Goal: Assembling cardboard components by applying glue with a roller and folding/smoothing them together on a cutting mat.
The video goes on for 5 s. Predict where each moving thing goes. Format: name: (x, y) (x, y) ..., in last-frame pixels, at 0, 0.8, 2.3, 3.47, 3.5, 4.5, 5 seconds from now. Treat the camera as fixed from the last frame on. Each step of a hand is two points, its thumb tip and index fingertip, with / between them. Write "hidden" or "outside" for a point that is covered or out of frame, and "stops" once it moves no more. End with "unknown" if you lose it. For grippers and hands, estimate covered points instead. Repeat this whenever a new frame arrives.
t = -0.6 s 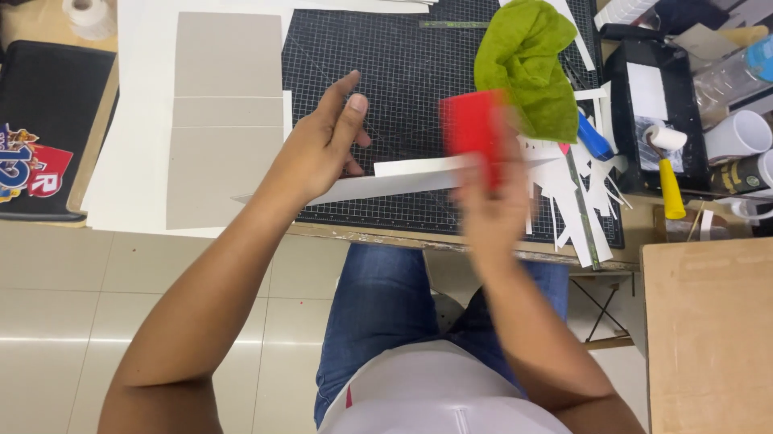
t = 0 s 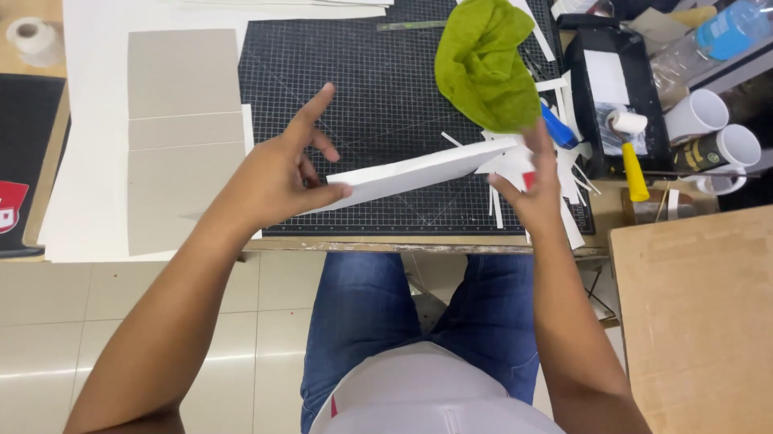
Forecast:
white paper sheet with folded edge: (380, 183) (400, 159) (389, 153) (392, 152) (391, 152) (383, 156) (385, 156)
left hand: (345, 196)/(327, 88) (415, 149)/(414, 121) (504, 167)/(501, 157) (444, 149)/(428, 152) (441, 149)/(428, 152) (388, 139)/(381, 139) (382, 138)/(378, 131)
right hand: (496, 174)/(540, 126) (511, 184)/(549, 141) (524, 175)/(523, 168) (470, 157)/(461, 150) (471, 158)/(461, 151) (414, 148)/(404, 143) (399, 140)/(391, 138)

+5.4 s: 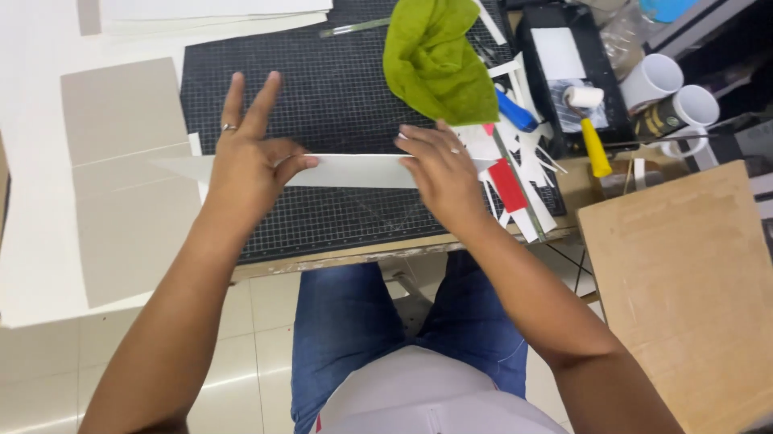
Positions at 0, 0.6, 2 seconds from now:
left hand: (313, 157)/(302, 160) (303, 155)/(299, 150) (354, 161)/(344, 142)
right hand: (400, 160)/(398, 143) (636, 107)/(648, 101) (478, 164)/(478, 155)

